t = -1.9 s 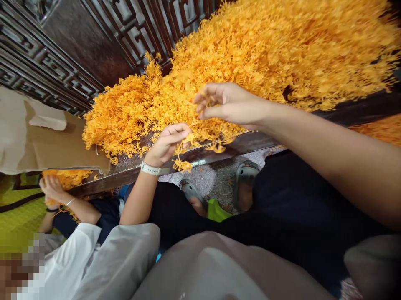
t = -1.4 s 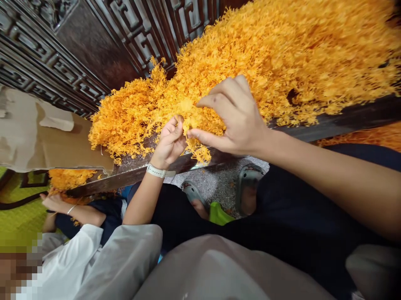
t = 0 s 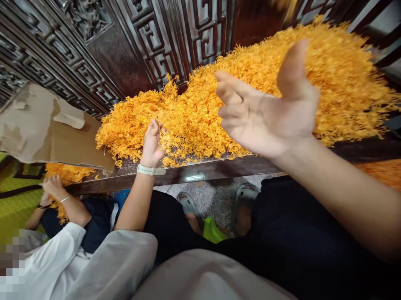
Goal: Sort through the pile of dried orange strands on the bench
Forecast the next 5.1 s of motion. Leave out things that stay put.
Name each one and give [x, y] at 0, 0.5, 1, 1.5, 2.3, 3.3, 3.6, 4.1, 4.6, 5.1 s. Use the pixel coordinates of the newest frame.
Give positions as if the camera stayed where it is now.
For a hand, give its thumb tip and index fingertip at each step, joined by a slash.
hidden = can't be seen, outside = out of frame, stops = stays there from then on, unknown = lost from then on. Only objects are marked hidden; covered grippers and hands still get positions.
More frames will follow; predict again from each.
dried orange branching sprig: [168, 138] [189, 148] [191, 147] [154, 139] [180, 145] [165, 149] [158, 144] [148, 137] [178, 142] [159, 133]
left hand: [155, 116]/[157, 124] [185, 126]/[178, 131] [177, 132]/[171, 131] [143, 124]/[137, 126] [175, 131]/[171, 132] [157, 124]/[157, 120] unknown
right hand: [265, 81]/[228, 114] [186, 148]/[191, 151] [190, 145]/[196, 144] [220, 115]/[218, 123] [188, 142]/[193, 150] [169, 153]/[185, 171] [167, 176]/[185, 187] [203, 126]/[204, 129] [182, 146]/[190, 150] [183, 200]/[189, 205]

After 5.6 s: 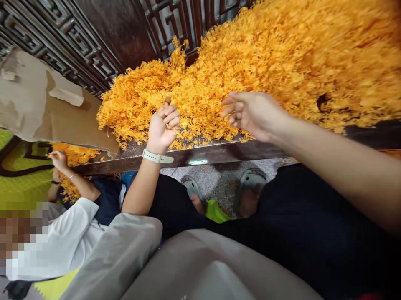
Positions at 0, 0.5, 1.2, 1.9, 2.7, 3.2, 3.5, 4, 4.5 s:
dried orange branching sprig: [170, 112] [168, 111] [204, 117] [167, 104] [188, 130] [169, 119] [179, 121] [194, 130] [202, 137]
left hand: [167, 106]/[165, 96] [173, 103]/[168, 108] [207, 113]/[206, 110] [160, 88]/[165, 99] [179, 90]/[183, 107] [155, 90]/[163, 99] [160, 86]/[173, 94] [176, 94]/[188, 98] [180, 94]/[193, 95]
right hand: [225, 93]/[223, 105] [202, 192]/[205, 204] [201, 122]/[212, 133] [209, 220]/[222, 220] [195, 136]/[212, 143] [204, 158]/[204, 160] [250, 68]/[259, 62] [247, 67]/[255, 42] [199, 126]/[212, 136]

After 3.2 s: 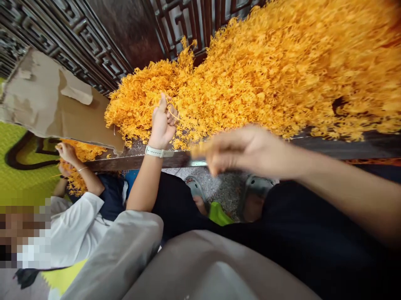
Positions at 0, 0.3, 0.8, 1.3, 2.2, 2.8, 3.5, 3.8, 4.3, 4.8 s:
dried orange branching sprig: [175, 119] [186, 121] [200, 131] [208, 138] [215, 137] [213, 133] [193, 117] [191, 119] [216, 121] [214, 125]
left hand: [163, 90]/[170, 99] [168, 86]/[181, 94] [184, 94]/[195, 99] [187, 94]/[201, 96] [215, 131]/[214, 116] [209, 108]/[211, 107] [187, 101]/[193, 100] [184, 98]/[194, 99] [215, 115]/[211, 115] [225, 122]/[216, 119]
right hand: [211, 160]/[211, 162] [262, 70]/[272, 63] [259, 68]/[269, 42] [207, 127]/[219, 138] [206, 122]/[222, 129] [209, 123]/[225, 132] [298, 44]/[280, 61] [249, 84]/[254, 60] [220, 92]/[225, 108] [213, 102]/[221, 116]

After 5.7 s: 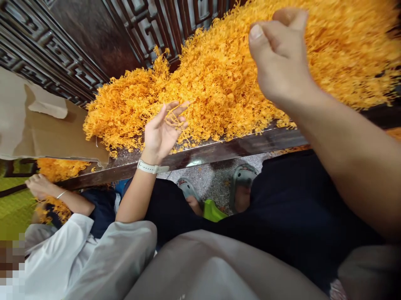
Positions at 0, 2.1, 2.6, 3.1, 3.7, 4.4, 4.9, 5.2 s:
dried orange branching sprig: hidden hidden hidden hidden [157, 73] [137, 45] outside hidden
right hand: [254, 25]/[246, 55] [303, 79]/[300, 90] [257, 102]/[259, 107] [185, 122]/[190, 122] [163, 70]/[164, 71] [135, 23]/[141, 29] unknown

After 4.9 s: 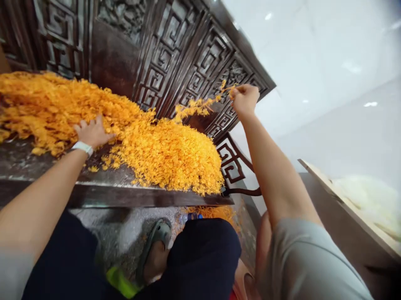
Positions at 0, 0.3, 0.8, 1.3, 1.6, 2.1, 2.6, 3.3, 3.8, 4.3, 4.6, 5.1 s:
dried orange branching sprig: [204, 103] [262, 113] [283, 147] [230, 100] [218, 132] [195, 152] [175, 128] [214, 157] [209, 166] [192, 162] [196, 161] [178, 155]
right hand: [230, 92]/[226, 95] [281, 97]/[274, 104] [295, 151]/[281, 152] [237, 244]/[228, 241] [266, 155]/[241, 154] [210, 154]/[205, 158] [237, 196]/[229, 195] [232, 149]/[216, 154] [228, 148]/[228, 151] [216, 155]/[217, 152] [201, 163]/[201, 163] [192, 187]/[201, 197]

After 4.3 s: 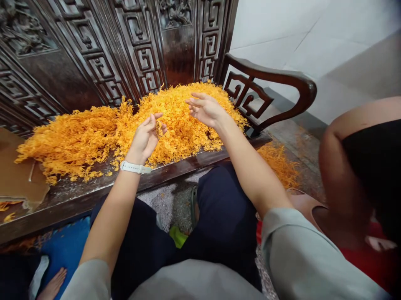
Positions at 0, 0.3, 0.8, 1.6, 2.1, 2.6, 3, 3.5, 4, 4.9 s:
dried orange branching sprig: [159, 128] [163, 125] [151, 129] [155, 133] [143, 131] [125, 133] [135, 127] [148, 127] [121, 126] [139, 126]
left hand: [155, 114]/[161, 116] [159, 115]/[163, 117] [149, 120]/[145, 124] [149, 116]/[156, 122] [136, 115]/[139, 123] [113, 113]/[119, 122] [128, 115]/[133, 119] [149, 120]/[148, 124] [127, 118]/[120, 117] [141, 110]/[135, 110]
right hand: [189, 103]/[191, 98] [165, 125]/[170, 124] [160, 154]/[170, 159] [157, 137]/[158, 138] [157, 138]/[163, 138] [168, 156]/[170, 152] [162, 119]/[168, 121] [158, 120]/[163, 126] [136, 204]/[123, 216] [134, 143]/[138, 151]

